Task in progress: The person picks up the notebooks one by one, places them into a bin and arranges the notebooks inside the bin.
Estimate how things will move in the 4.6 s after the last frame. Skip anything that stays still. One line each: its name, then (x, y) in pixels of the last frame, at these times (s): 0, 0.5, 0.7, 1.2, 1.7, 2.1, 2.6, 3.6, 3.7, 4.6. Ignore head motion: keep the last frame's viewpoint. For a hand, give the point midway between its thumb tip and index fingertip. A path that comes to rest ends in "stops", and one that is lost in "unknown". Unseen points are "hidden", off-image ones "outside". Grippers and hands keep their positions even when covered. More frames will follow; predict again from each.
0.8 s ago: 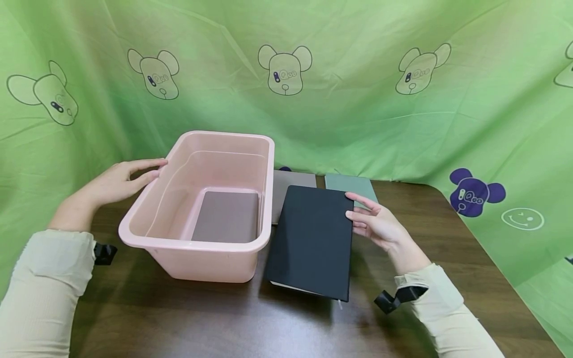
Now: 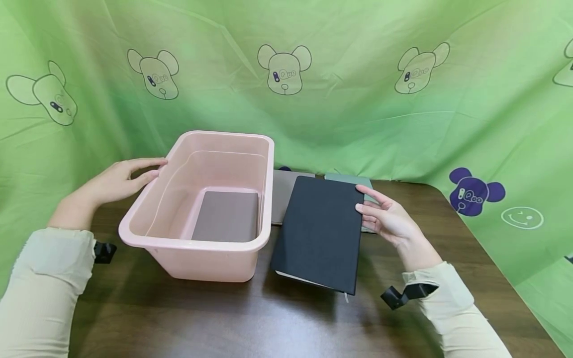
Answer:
black notebook: (321, 233) (325, 227) (328, 222) (331, 216) (333, 211) (334, 203) (333, 196) (334, 185) (335, 183) (330, 171)
right hand: (370, 197) (376, 191) (381, 186) (387, 179) (391, 174) (393, 166) (393, 159) (395, 146) (396, 144) (395, 132)

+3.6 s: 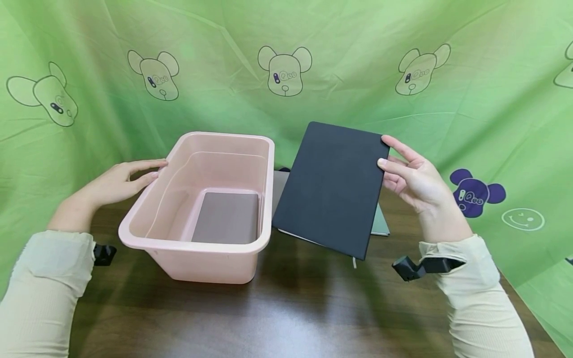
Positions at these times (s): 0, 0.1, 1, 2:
black notebook: (334, 187) (335, 185) (330, 173) (330, 163)
right hand: (395, 148) (397, 147) (396, 134) (401, 123)

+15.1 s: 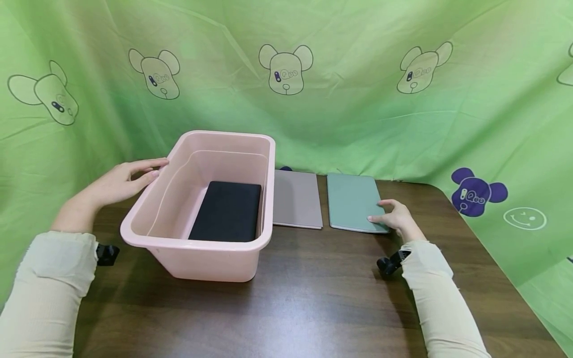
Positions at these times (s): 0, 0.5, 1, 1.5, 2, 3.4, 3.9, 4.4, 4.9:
green notebook: (356, 203) (355, 202) (356, 198) (361, 194) (361, 187) (362, 175) (362, 170) (359, 164) (356, 161)
right hand: (389, 210) (391, 208) (393, 201) (398, 196) (400, 189) (404, 177) (405, 174) (403, 169) (402, 164)

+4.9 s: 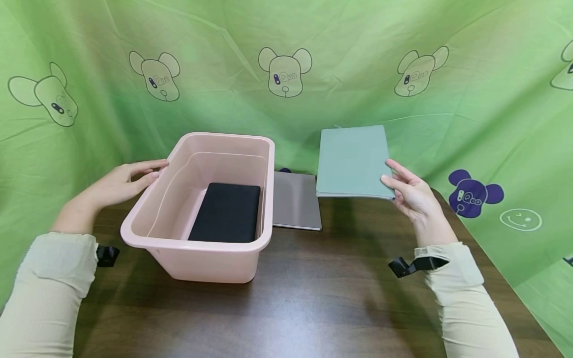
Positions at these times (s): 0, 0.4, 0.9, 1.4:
green notebook: (355, 162) (352, 160) (349, 155) (346, 150)
right hand: (399, 166) (398, 164) (395, 159) (395, 154)

